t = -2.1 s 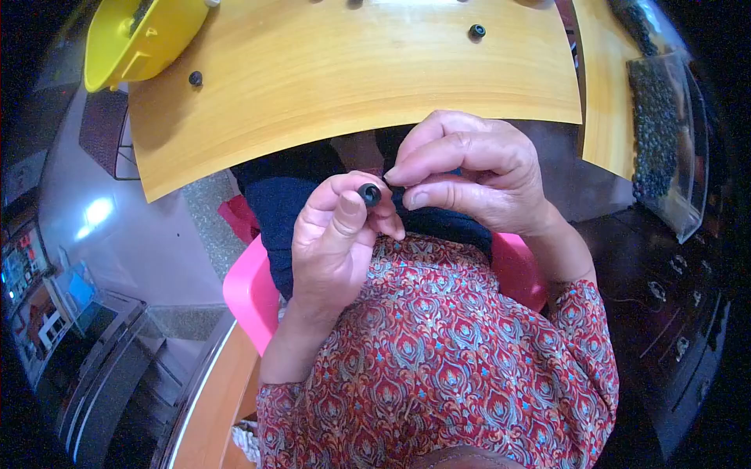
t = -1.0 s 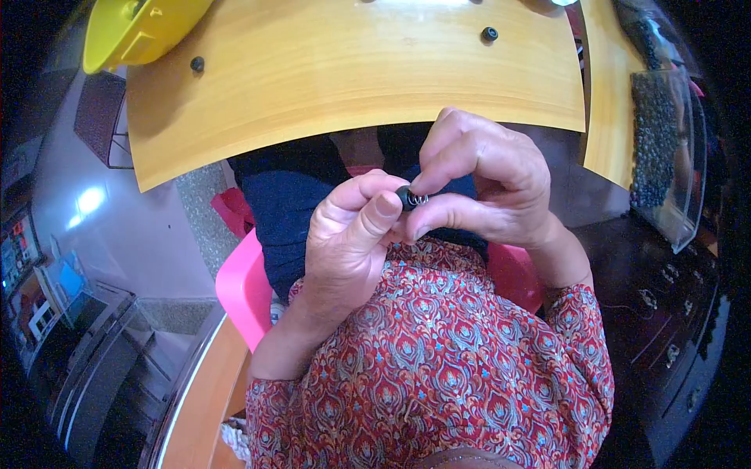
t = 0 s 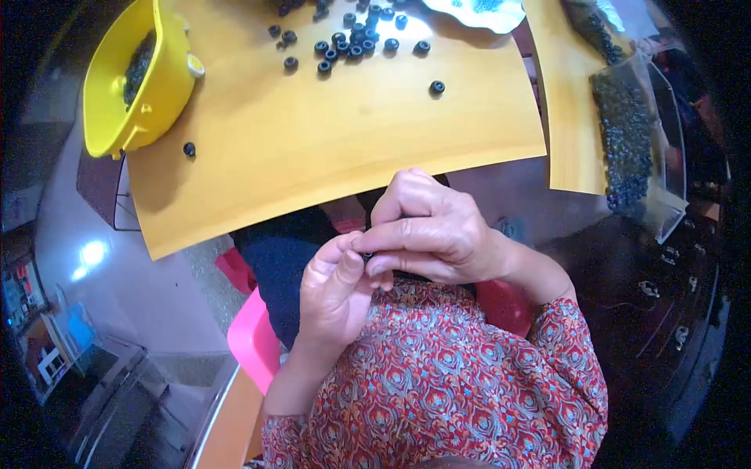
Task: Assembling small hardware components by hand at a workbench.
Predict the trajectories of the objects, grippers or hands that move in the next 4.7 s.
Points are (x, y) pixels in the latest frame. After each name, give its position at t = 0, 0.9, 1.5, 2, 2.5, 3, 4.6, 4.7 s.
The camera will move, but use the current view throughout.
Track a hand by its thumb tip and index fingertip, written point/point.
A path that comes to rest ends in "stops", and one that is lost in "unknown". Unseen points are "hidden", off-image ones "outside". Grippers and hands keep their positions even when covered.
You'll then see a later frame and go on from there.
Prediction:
black round plastic housing: (365, 257) (322, 230) (325, 223) (314, 221) (309, 241) (323, 270) (358, 289) (359, 289)
small metal coil spring: (355, 246) (322, 230) (325, 223) (314, 219) (310, 241) (325, 270) hidden hidden
black plastic plunger insert: hidden hidden hidden (351, 16) (359, 148) (358, 253) (363, 291) (363, 291)
left hand: (348, 254)/(368, 234) (306, 236)/(328, 222) (305, 225)/(332, 215) (293, 224)/(321, 211) (283, 249)/(321, 234) (297, 281)/(330, 260) (355, 295)/(356, 279) (356, 295)/(357, 279)
right hand: (376, 268)/(361, 242) (391, 17)/(393, 10) (374, 6)/(366, 1) (361, 14)/(362, 7) (370, 158)/(350, 135) (376, 261)/(359, 230) (381, 310)/(342, 279) (381, 310)/(342, 280)

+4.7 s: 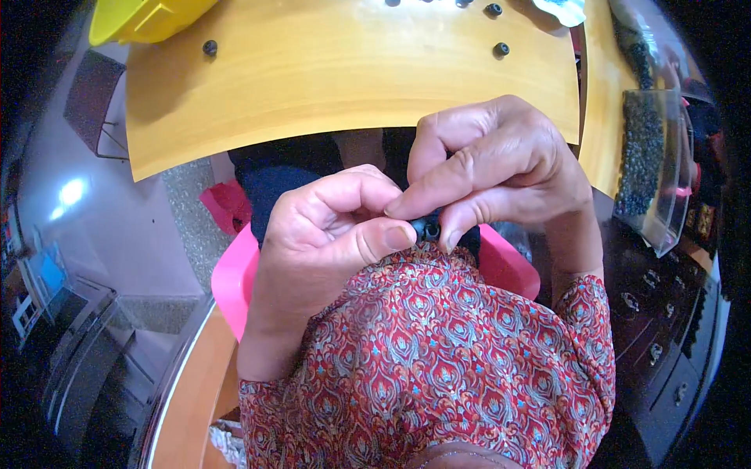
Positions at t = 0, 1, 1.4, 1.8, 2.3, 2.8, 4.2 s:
black round plastic housing: (415, 229) (406, 206) (406, 198) (405, 197) (401, 197) (415, 220) (389, 186)
black plastic plunger insert: (431, 230) (430, 209) (430, 205) (426, 206) (418, 207) (432, 213) (409, 182)
left hand: (413, 236)/(412, 217) (415, 219)/(404, 195) (410, 213)/(400, 190) (410, 211)/(402, 188) (413, 209)/(392, 186) (413, 229)/(403, 204) (388, 205)/(378, 159)
right hand: (446, 256)/(408, 212) (442, 229)/(435, 189) (446, 216)/(444, 194) (443, 215)/(441, 193) (439, 209)/(439, 190) (444, 233)/(407, 195) (422, 198)/(422, 170)

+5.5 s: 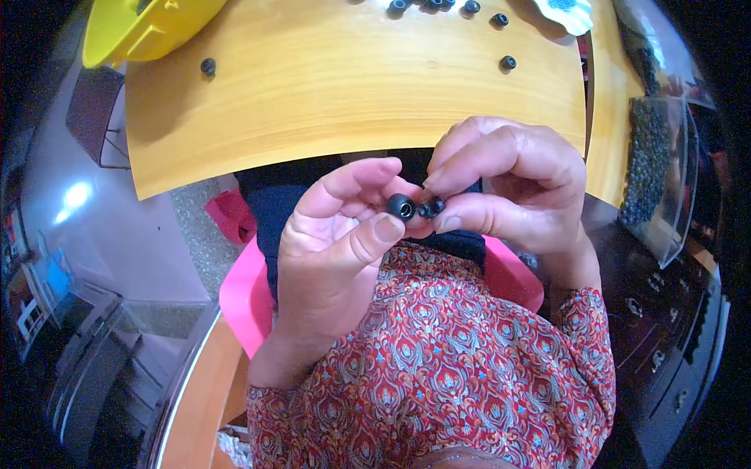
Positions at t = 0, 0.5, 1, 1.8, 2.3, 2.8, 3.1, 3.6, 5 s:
black round plastic housing: (400, 208) (405, 207) (404, 208) (403, 211) (407, 209) (409, 222) (412, 232) (418, 245) (446, 298)
black plastic plunger insert: (432, 208) (431, 208) (420, 211) (425, 209) (426, 214) (426, 219) (427, 231) (428, 248) hidden
left hand: (391, 224)/(387, 170) (403, 227)/(386, 174) (406, 225)/(393, 178) (399, 229)/(391, 175) (412, 227)/(401, 181) (411, 233)/(397, 176) (409, 241)/(393, 157) (417, 250)/(400, 170) (430, 301)/(442, 278)
right hand: (442, 225)/(444, 190) (443, 224)/(446, 198) (439, 225)/(440, 205) (438, 231)/(445, 202) (438, 225)/(447, 209) (443, 247)/(410, 199) (453, 264)/(400, 217) (441, 282)/(415, 235) (449, 315)/(430, 276)

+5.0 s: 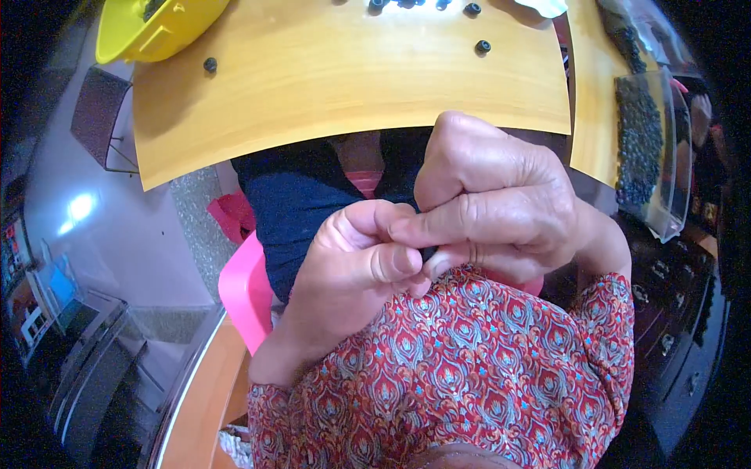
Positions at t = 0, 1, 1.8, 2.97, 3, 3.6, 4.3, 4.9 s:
black round plastic housing: (426, 252) (407, 199) (394, 197) (386, 186) (386, 188) (383, 194) (370, 196) hidden
black plastic plunger insert: hidden (420, 205) hidden hidden hidden (397, 195) (390, 198) hidden
left hand: (409, 254)/(422, 237) (374, 200)/(411, 188) (383, 206)/(389, 173) (392, 200)/(377, 168) (393, 202)/(377, 170) (396, 202)/(376, 175) (387, 208)/(369, 177) (386, 223)/(379, 208)
right hand: (431, 270)/(404, 225) (447, 228)/(389, 176) (419, 207)/(416, 184) (411, 186)/(408, 174) (409, 190)/(410, 176) (400, 203)/(408, 180) (399, 208)/(396, 172) (415, 230)/(369, 205)

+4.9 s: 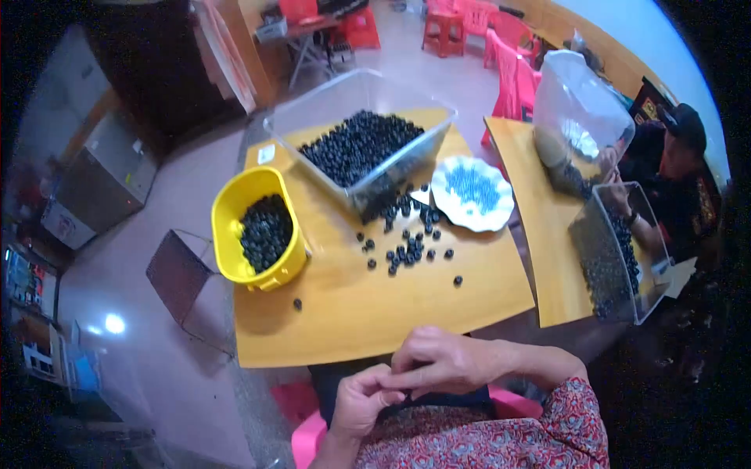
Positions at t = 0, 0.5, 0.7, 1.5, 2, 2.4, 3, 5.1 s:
black round plastic housing: hidden hidden hidden (387, 388) (394, 407) (397, 408) (397, 404) hidden
black plastic plunger insert: hidden hidden hidden (397, 388) (401, 405) (403, 404) (405, 402) hidden
left hand: (404, 393)/(400, 386) (405, 413)/(402, 405) (397, 396)/(401, 389) (389, 398)/(383, 373) (399, 412)/(390, 398) (404, 415)/(396, 398) (404, 412)/(395, 397) (395, 372)/(392, 355)
right hand: (416, 392)/(391, 382) (419, 414)/(407, 406) (413, 401)/(398, 392) (406, 394)/(406, 382) (406, 408)/(406, 400) (409, 413)/(407, 402) (409, 405)/(412, 398) (406, 246)/(405, 240)

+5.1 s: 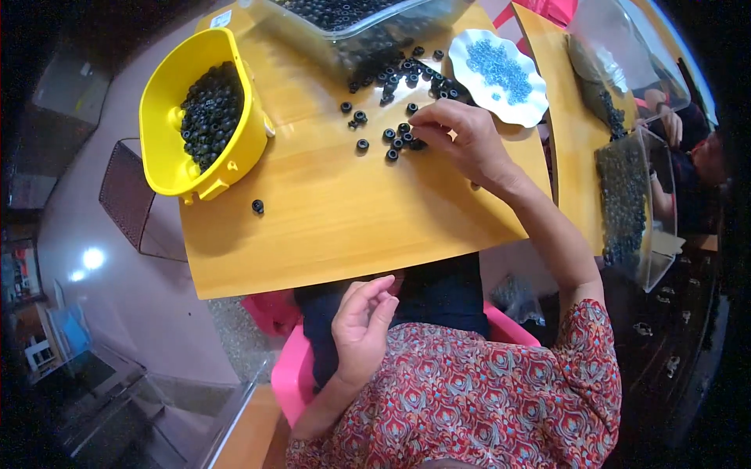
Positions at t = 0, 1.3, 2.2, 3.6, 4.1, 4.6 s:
black round plastic housing: hidden (404, 294) (405, 309) (402, 301) (393, 292) (404, 260)
left hand: (394, 301)/(391, 279) (393, 298)/(399, 272) (413, 322)/(402, 298) (384, 298)/(403, 284) (382, 293)/(398, 281) (390, 258)/(409, 256)
right hand: (419, 131)/(418, 123) (414, 302)/(409, 281) (420, 317)/(406, 296) (410, 311)/(400, 292) (457, 206)/(459, 191) (489, 90)/(490, 85)

